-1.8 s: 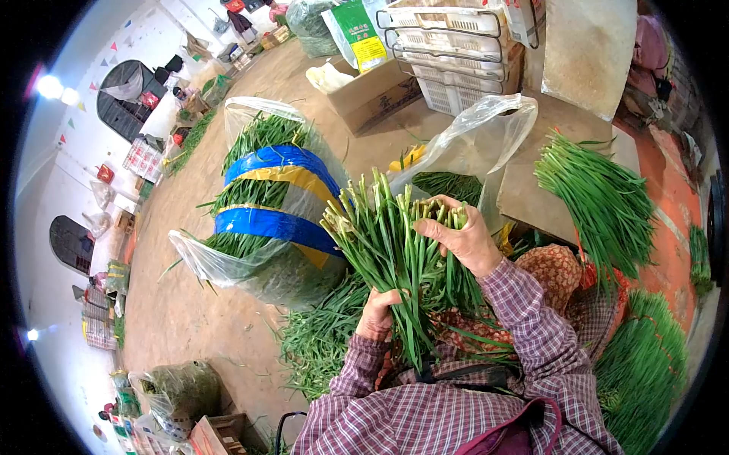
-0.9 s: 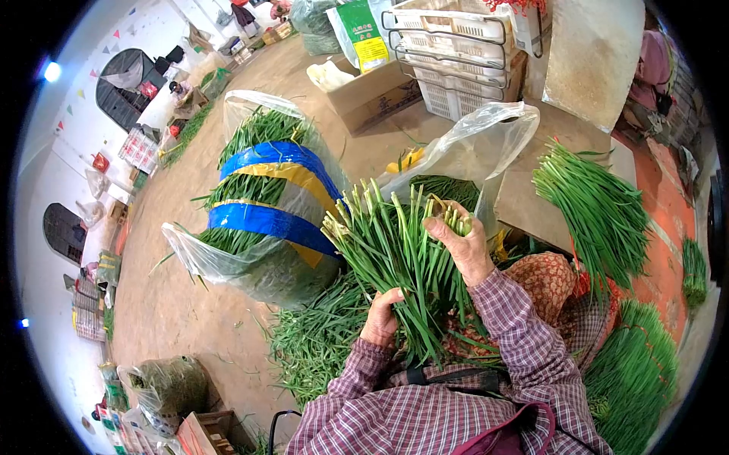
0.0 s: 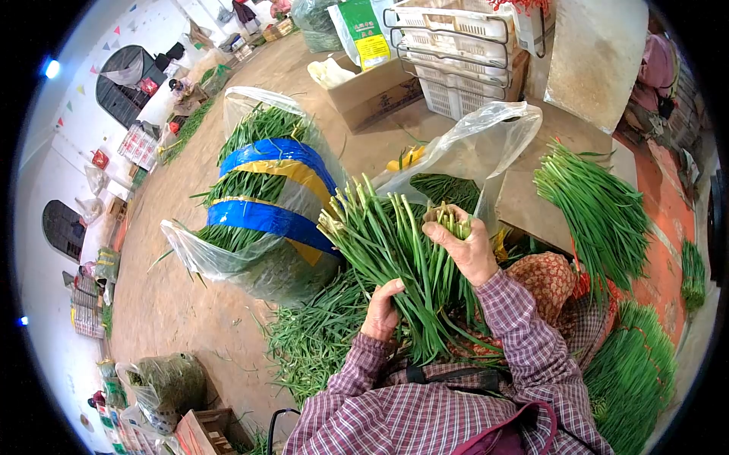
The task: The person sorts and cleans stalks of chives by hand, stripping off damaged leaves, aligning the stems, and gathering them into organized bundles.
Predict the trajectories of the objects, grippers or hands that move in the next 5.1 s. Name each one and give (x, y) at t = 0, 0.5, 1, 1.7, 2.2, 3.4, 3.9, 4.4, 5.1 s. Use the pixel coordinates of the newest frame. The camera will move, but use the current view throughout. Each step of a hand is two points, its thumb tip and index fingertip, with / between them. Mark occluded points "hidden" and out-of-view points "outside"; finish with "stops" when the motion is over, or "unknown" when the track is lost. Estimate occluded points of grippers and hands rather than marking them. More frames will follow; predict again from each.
bunch of untrimmed chives: (380, 250) (384, 250) (338, 254) (336, 244) (371, 252) (369, 259) (385, 254) (361, 257) (378, 249)
bunch of aligned green chives: (454, 264) (449, 260) (472, 236) (503, 213) (506, 210) (509, 231) (471, 247) (525, 210) (474, 258)
left hand: (400, 284)/(408, 270) (415, 286)/(411, 263) (356, 276)/(364, 251) (364, 279)/(363, 255) (390, 292)/(394, 269) (385, 294)/(386, 277) (397, 295)/(404, 271) (373, 285)/(385, 270) (395, 283)/(404, 265)
right hand: (428, 226)/(430, 221) (417, 225)/(425, 210) (509, 178)/(522, 184) (509, 164)/(507, 160) (526, 158)/(519, 152) (478, 174)/(485, 166) (437, 197)/(437, 196) (591, 133)/(577, 130) (436, 201)/(438, 192)

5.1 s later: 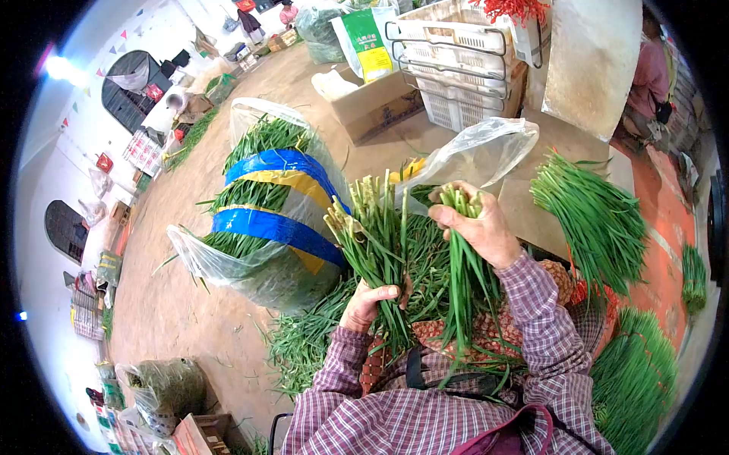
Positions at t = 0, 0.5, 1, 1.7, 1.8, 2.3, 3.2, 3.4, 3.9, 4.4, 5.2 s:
bunch of untrimmed chives: (378, 256) (374, 251) (336, 248) (379, 246) (379, 246) (364, 253) (363, 254) (376, 254) (373, 252) (348, 254) (357, 251)
bunch of aligned green chives: (469, 264) (466, 260) (521, 229) (449, 292) (453, 292) (467, 275) (501, 224) (476, 253) (461, 271) (489, 258) (467, 282)
left hand: (394, 288)/(403, 272) (391, 272)/(393, 254) (355, 266)/(366, 260) (404, 277)/(400, 255) (402, 276)/(397, 254) (384, 284)/(384, 269) (384, 281)/(385, 257) (396, 284)/(398, 258) (394, 276)/(392, 258) (368, 270)/(362, 255) (381, 270)/(375, 254)
right hand: (433, 209)/(435, 202) (436, 201)/(438, 207) (513, 174)/(512, 166) (410, 264)/(411, 246) (415, 266)/(416, 248) (441, 240)/(450, 240) (516, 158)/(510, 156) (451, 201)/(455, 196) (420, 224)/(431, 216) (461, 204)/(454, 204) (418, 241)/(424, 240)

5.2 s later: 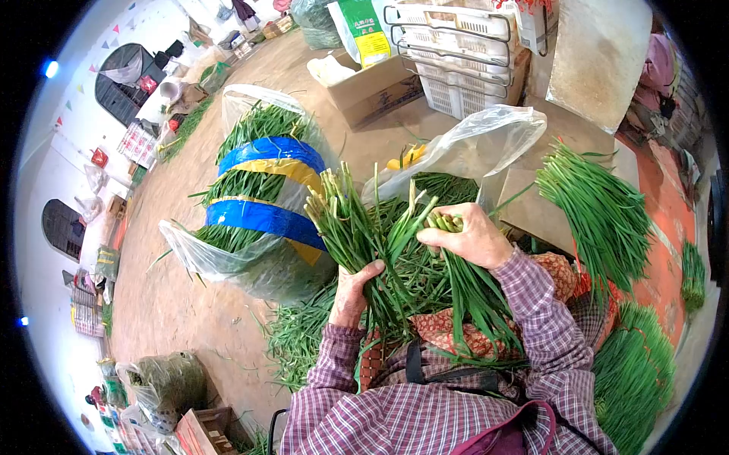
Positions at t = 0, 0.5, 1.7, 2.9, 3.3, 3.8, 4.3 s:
bunch of untrimmed chives: (357, 245) (357, 245) (381, 252) (381, 248) (362, 245) (380, 249) (389, 252)
bunch of aligned green chives: (473, 279) (467, 270) (454, 254) (459, 268) (482, 276) (453, 262) (443, 262)
left hand: (382, 264)/(375, 246) (380, 263)/(378, 251) (404, 282)/(397, 253) (391, 273)/(389, 248) (372, 258)/(371, 246) (391, 267)/(390, 253) (403, 273)/(401, 258)
right hand: (422, 235)/(427, 233) (426, 212)/(423, 208) (410, 198)/(420, 189) (421, 221)/(430, 218) (453, 241)/(446, 243) (413, 211)/(420, 201) (403, 221)/(408, 204)

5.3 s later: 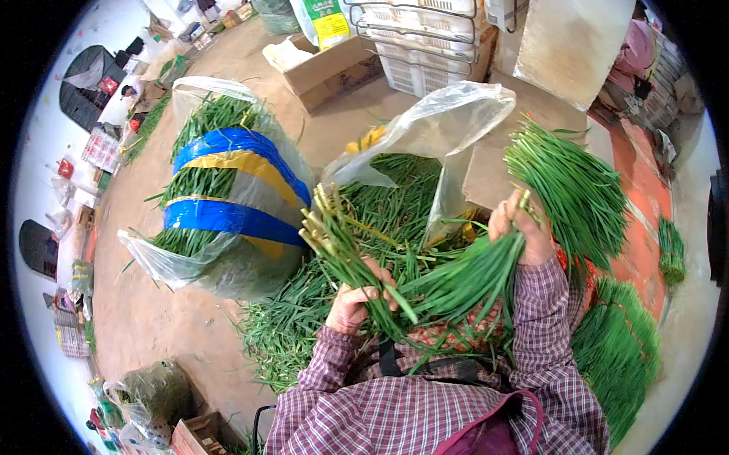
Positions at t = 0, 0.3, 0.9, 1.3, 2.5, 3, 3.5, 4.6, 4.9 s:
bunch of untrimmed chives: (353, 264) (325, 250) (400, 250) (357, 247) (362, 237) (368, 239) (355, 255) (337, 250) (336, 248)
bunch of aligned green chives: (476, 273) (497, 281) (488, 283) (482, 276) (439, 276) (437, 270) (445, 270) (449, 268) (449, 266)
left hand: (374, 292)/(378, 281) (334, 259)/(340, 244) (408, 261)/(404, 250) (374, 254)/(370, 241) (394, 268)/(385, 254) (398, 273)/(389, 254) (370, 267)/(368, 241) (364, 265)/(358, 249) (364, 262)/(357, 248)
right hand: (512, 209)/(503, 212) (571, 229)/(559, 234) (564, 244)/(548, 249) (505, 209)/(498, 201) (398, 206)/(407, 196) (395, 203)/(401, 199) (410, 202)/(409, 202) (413, 196)/(428, 192) (417, 201)/(427, 197)

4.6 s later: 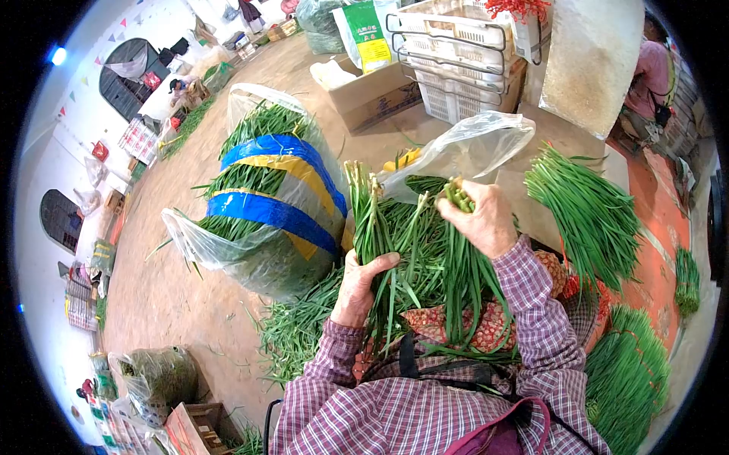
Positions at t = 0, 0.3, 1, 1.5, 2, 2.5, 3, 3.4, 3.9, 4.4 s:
bunch of untrimmed chives: (374, 242) (373, 241) (373, 235) (394, 227) (396, 232) (351, 230) (383, 225) (391, 226) (395, 226) (347, 252)
bunch of aligned green chives: (467, 264) (467, 260) (474, 244) (448, 266) (458, 265) (476, 289) (454, 261) (462, 246) (477, 227) (479, 234)
left hand: (395, 257)/(392, 244) (395, 255)/(390, 243) (395, 247)/(392, 239) (414, 250)/(405, 231) (412, 256)/(402, 237) (367, 238)/(361, 231) (401, 243)/(395, 233) (407, 248)/(399, 232) (407, 252)/(402, 238) (354, 256)/(359, 255)
right hand: (441, 201)/(453, 199) (443, 202)/(452, 202) (494, 179)/(483, 172) (414, 221)/(418, 198) (416, 226)/(427, 212) (437, 280)/(446, 267) (403, 223)/(412, 204) (411, 219)/(420, 206) (417, 225)/(427, 214) (448, 186)/(460, 181)

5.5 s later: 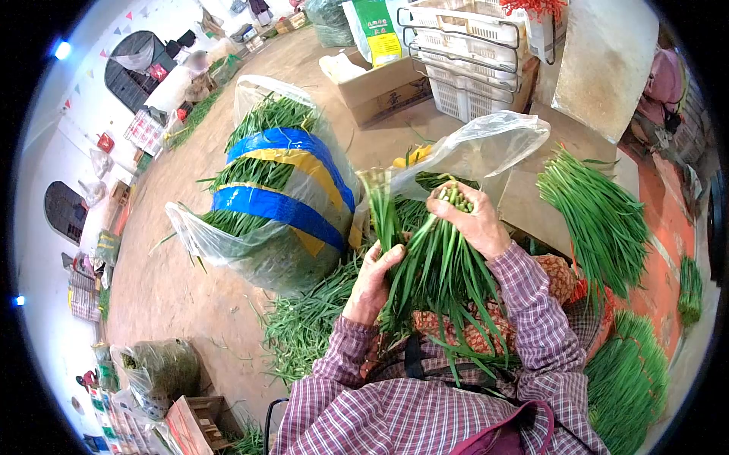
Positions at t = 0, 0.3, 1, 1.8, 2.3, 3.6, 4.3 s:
bunch of untrimmed chives: (388, 237) (364, 232) (401, 242) (409, 241) (404, 240) (370, 264) hidden
bunch of aligned green chives: (447, 262) (485, 239) (459, 261) (452, 269) (448, 271) (457, 277) (435, 273)
left hand: (402, 248)/(406, 237) (382, 238)/(381, 234) (420, 253)/(418, 234) (422, 247)/(423, 236) (420, 242)/(421, 231) (362, 212)/(365, 218) (406, 230)/(409, 204)
right hand: (434, 204)/(434, 200) (504, 169)/(501, 161) (433, 210)/(435, 207) (421, 222)/(431, 216) (424, 222)/(429, 215) (439, 240)/(447, 230) (404, 225)/(424, 219)

